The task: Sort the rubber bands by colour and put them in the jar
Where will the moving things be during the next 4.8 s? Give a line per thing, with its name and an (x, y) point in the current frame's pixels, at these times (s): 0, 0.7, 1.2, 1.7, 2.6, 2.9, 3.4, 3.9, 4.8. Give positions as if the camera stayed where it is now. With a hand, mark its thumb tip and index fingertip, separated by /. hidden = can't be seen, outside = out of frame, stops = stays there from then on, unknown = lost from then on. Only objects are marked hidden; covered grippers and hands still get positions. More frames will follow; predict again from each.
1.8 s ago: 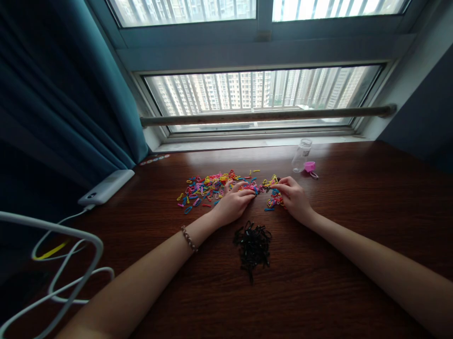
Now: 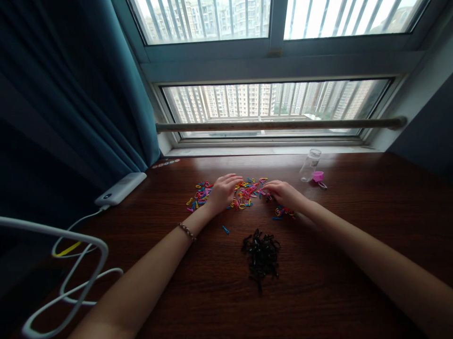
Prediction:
pile of colourful rubber bands: (242, 194) (237, 191) (236, 192) (235, 192) (235, 191) (233, 192) (234, 192) (232, 192) (230, 191)
left hand: (236, 188)/(245, 182) (247, 199)/(257, 194) (260, 213)/(267, 209) (255, 205)/(263, 205) (272, 229)/(263, 230) (256, 199)/(263, 193) (259, 206)/(268, 199) (258, 206)/(262, 206) (255, 198)/(258, 199)
right hand: (270, 191)/(260, 191) (288, 193)/(279, 190) (283, 195)/(276, 192) (276, 198)/(275, 198) (274, 220)/(269, 219) (276, 199)/(268, 190) (276, 199)/(267, 192) (280, 198)/(275, 198) (265, 232)/(262, 231)

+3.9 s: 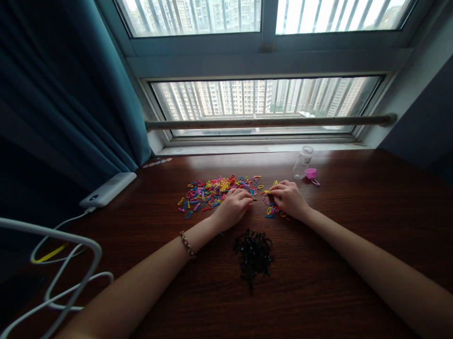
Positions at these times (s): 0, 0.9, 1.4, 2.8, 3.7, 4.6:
left hand: (250, 204)/(254, 204) (247, 196)/(250, 198) (258, 218)/(270, 213) (241, 194)/(245, 190) (229, 232)/(224, 228) (250, 206)/(262, 194)
right hand: (273, 196)/(268, 196) (256, 231)/(254, 230) (274, 182)/(268, 193) (275, 196)/(270, 193) (266, 199)/(264, 197) (256, 212)/(255, 196)

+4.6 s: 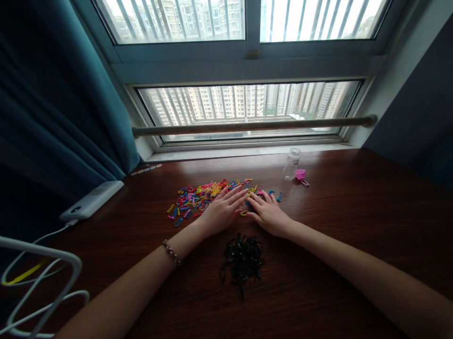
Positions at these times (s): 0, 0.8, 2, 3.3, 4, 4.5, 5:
left hand: (241, 210)/(251, 197) (242, 212)/(253, 204) (246, 218)/(252, 206) (233, 200)/(234, 200) (228, 196)/(236, 191) (232, 194)/(232, 194) (256, 247)/(249, 251)
right hand: (246, 215)/(245, 199) (263, 197)/(256, 197) (246, 223)/(241, 226) (266, 191)/(261, 190) (267, 189)/(262, 189) (245, 228)/(242, 226) (269, 187)/(270, 189)

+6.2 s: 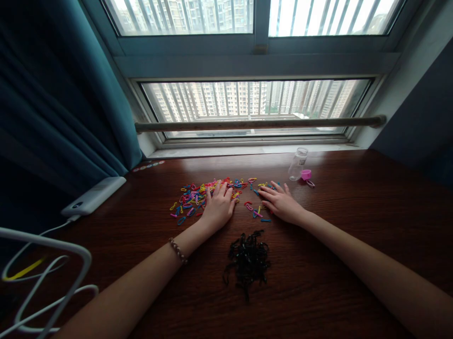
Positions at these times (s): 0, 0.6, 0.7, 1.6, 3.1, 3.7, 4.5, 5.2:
pile of colourful rubber bands: (217, 196) (218, 195) (219, 193) (226, 194) (224, 193) (224, 193) (226, 196) (227, 198)
left hand: (236, 200)/(234, 189) (240, 203)/(240, 193) (241, 204)/(244, 196) (219, 193)/(222, 184) (228, 198)/(233, 196) (229, 202)/(237, 198) (226, 198)/(232, 191) (219, 194)/(221, 187)
right hand: (262, 203)/(256, 193) (255, 217)/(245, 206) (256, 216)/(246, 207) (261, 206)/(254, 192) (251, 200)/(245, 190) (258, 201)/(248, 195) (253, 197)/(243, 192) (258, 189)/(248, 185)

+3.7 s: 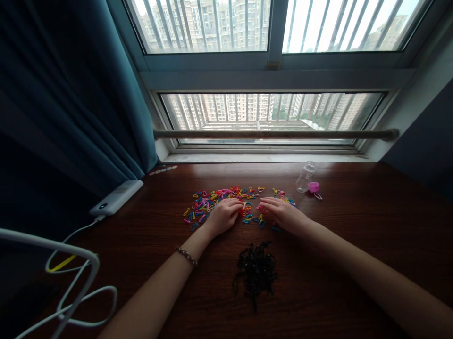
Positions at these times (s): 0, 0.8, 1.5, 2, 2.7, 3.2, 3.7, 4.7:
pile of colourful rubber bands: (235, 202) (237, 205) (238, 206) (238, 205) (242, 204) stops
left hand: (239, 211)/(246, 208) (236, 207)/(241, 200) (229, 202)/(231, 195) (230, 202)/(236, 197) (221, 200)/(221, 192) (236, 207)/(242, 197) (240, 211)/(247, 207) (231, 203)/(238, 196)
right hand: (267, 213)/(257, 206) (263, 208)/(253, 202) (266, 199)/(256, 194) (247, 218)/(239, 206) (248, 237)/(235, 226) (279, 207)/(270, 205) (288, 197)/(283, 198) (258, 255)/(258, 259)

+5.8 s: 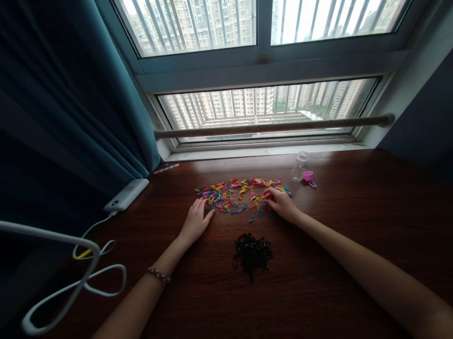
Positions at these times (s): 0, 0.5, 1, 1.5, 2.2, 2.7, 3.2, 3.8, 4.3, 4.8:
pile of colourful rubber bands: (239, 196) (244, 196) (254, 194) (255, 196) (257, 196) (259, 198) (260, 196) (258, 196) (255, 196) (251, 196)
left hand: (213, 210)/(208, 199) (222, 189)/(224, 180) (211, 187)/(208, 182) (228, 194)/(224, 183) (221, 185)/(223, 180) (244, 209)/(245, 190) (228, 182)/(228, 180) (227, 177)/(231, 175) (224, 182)/(231, 178) (212, 211)/(209, 205)
right hand: (266, 200)/(263, 197) (276, 187)/(270, 186) (223, 212)/(222, 196) (247, 178)/(242, 177) (257, 174)/(255, 175) (258, 201)/(248, 183) (257, 182)/(255, 181) (258, 168)/(253, 169) (254, 176)/(249, 174) (249, 158)/(250, 154)

